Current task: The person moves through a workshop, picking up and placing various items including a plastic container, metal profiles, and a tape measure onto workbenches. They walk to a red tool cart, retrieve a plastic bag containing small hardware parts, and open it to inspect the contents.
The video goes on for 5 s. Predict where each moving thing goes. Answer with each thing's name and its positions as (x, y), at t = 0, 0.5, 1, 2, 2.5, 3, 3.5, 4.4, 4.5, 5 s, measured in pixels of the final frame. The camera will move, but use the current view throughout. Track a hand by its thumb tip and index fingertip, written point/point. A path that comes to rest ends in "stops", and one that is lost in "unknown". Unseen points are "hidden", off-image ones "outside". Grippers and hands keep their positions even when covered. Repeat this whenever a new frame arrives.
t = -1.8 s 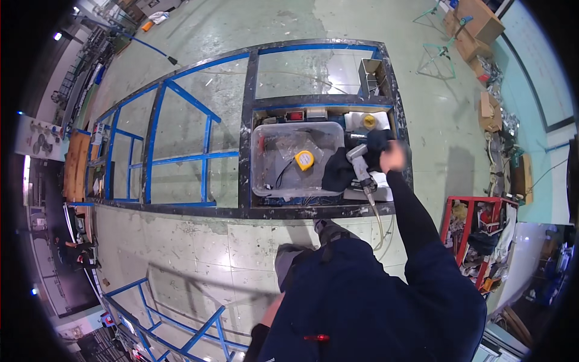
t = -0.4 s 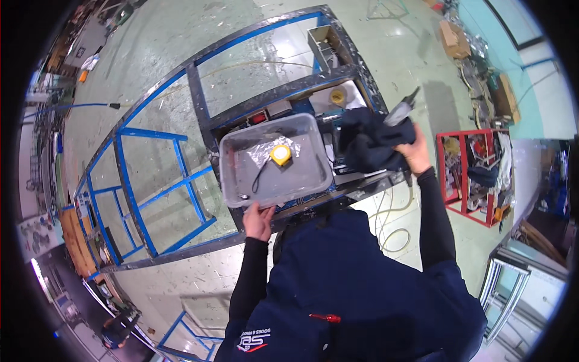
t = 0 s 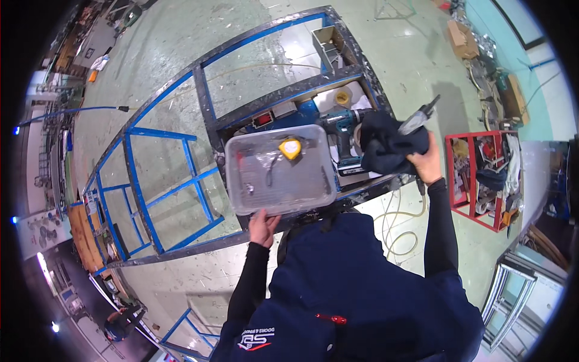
clear plastic container: (280, 170) (275, 182) (275, 182) hidden hidden hidden hidden hidden hidden hidden
dark cloth: (391, 145) (359, 164) hidden hidden hidden hidden hidden hidden hidden hidden
left hand: (263, 209)/(266, 207) (262, 234)/(270, 234) (256, 295)/(255, 292) (203, 310)/(208, 309) (168, 311)/(170, 311) (145, 299)/(147, 299) (128, 292)/(131, 292) (139, 300)/(144, 300) (146, 301)/(150, 300) (158, 308)/(162, 306)
right hand: (408, 153)/(420, 132) (363, 149)/(360, 126) (224, 269)/(224, 269) (145, 284)/(146, 281) (121, 255)/(120, 248) (116, 228)/(117, 220) (121, 245)/(120, 239) (121, 245)/(120, 242) (112, 244)/(112, 241) (127, 286)/(127, 284)

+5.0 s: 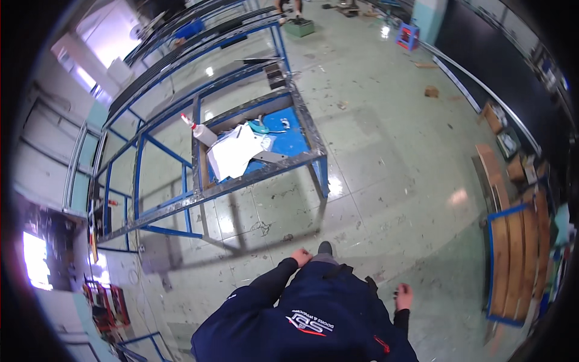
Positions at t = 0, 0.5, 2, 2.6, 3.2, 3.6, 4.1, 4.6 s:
loose white paper sheets: (237, 151) (237, 151) (161, 81) (261, 92) hidden hidden hidden hidden
left hand: (312, 255)/(308, 256) (290, 150)/(290, 153) (178, 101)/(169, 113) (213, 77)/(204, 79) (306, 88)/(305, 94) (291, 78)/(289, 83) (245, 71)/(245, 75) (250, 61)/(249, 66)
right hand: (399, 286)/(399, 286) (417, 231)/(418, 234) (356, 73)/(358, 76) (351, 84)/(352, 85) (371, 68)/(371, 70) (325, 57)/(325, 60) (299, 44)/(299, 46) (263, 20)/(263, 21)

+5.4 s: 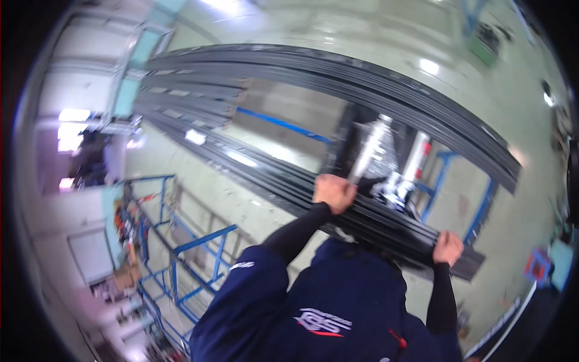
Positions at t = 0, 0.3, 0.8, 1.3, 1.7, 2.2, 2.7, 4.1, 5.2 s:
crumpled white printed tape: (392, 191) (392, 191) (392, 191) (398, 195) (390, 137) (385, 156) stops
left hand: (353, 187)/(344, 190) (349, 190)/(341, 190) (353, 189)/(344, 188) (393, 209)/(383, 188) (383, 145)/(380, 137) (379, 187)/(378, 173) (383, 207)/(372, 202) (461, 252)/(465, 233) (529, 254)/(527, 244)
right hand: (445, 232)/(446, 235) (443, 233)/(445, 235) (440, 229)/(442, 236) (440, 230)/(441, 237) (440, 230)/(441, 237) (439, 231)/(441, 238) (439, 230)/(441, 236) (421, 348)/(422, 345) (488, 275)/(487, 277)

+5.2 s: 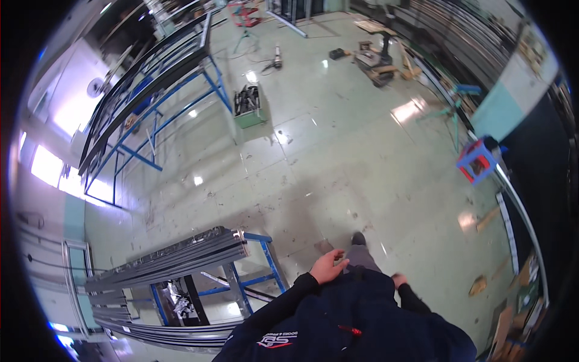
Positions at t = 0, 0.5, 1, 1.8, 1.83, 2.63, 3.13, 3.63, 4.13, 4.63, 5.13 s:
left hand: (347, 261)/(342, 252) (291, 172)/(288, 172) (195, 147)/(194, 151) (155, 133)/(155, 136) (154, 133)/(155, 136) (146, 115)/(147, 119) (140, 117)/(140, 123) (125, 142)/(127, 147) (114, 167)/(117, 170) (110, 209)/(113, 211) (96, 220)/(97, 224)
right hand: (387, 279)/(391, 279) (358, 169)/(358, 170) (253, 136)/(257, 137) (163, 114)/(165, 116) (162, 115)/(164, 116) (129, 87)/(131, 84) (138, 100)/(138, 97) (116, 129)/(115, 125) (102, 160)/(103, 158) (87, 169)/(87, 168) (85, 156)/(86, 151)

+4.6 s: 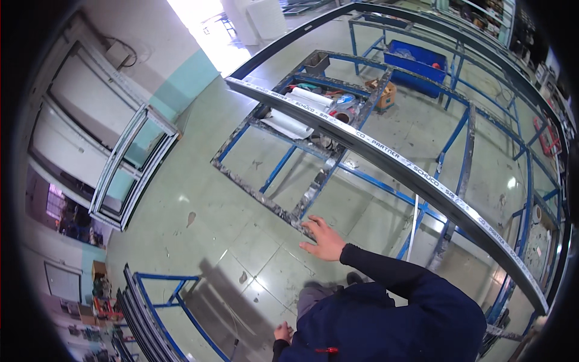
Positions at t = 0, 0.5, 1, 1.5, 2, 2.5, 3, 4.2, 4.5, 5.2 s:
curled stack of white papers: (299, 112) (299, 112) (308, 120) (346, 60) (362, 64) (314, 77) (320, 99) (319, 89) stops
left hand: (291, 318)/(292, 321) (233, 239)/(229, 242) (226, 156)/(219, 166) (221, 162)/(215, 164) (218, 166)/(213, 167) (226, 164)/(220, 163) (225, 165)/(221, 165) (199, 168)/(202, 170) (203, 144)/(204, 147) (227, 94)/(226, 96)
right hand: (308, 243)/(311, 223) (312, 122)/(324, 110) (327, 113)/(338, 104) (352, 69)/(360, 71) (358, 67)/(366, 71) (313, 82)/(317, 79) (342, 107)/(353, 103) (190, 134)/(190, 134) (194, 103)/(194, 104) (235, 55)/(238, 55)

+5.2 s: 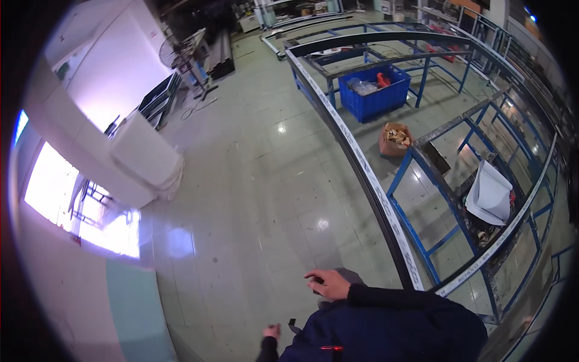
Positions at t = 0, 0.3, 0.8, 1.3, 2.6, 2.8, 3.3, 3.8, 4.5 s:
clear plastic bag of parts: hidden hidden hidden hidden (308, 61) (307, 61) (316, 46) (323, 47) (323, 47)
long white strip: hidden hidden hidden (298, 32) (324, 46) (327, 47) (325, 54) stops
left hand: (273, 325)/(272, 329) (217, 227)/(219, 230) (246, 202)/(243, 205) (255, 69)/(255, 72) (306, 45)/(307, 45) (304, 45)/(305, 45) (306, 33)/(308, 33) (312, 62)/(319, 58) (318, 60)/(322, 57)
right hand: (308, 285)/(305, 279) (292, 193)/(293, 192) (260, 91)/(262, 92) (296, 67)/(300, 66) stops

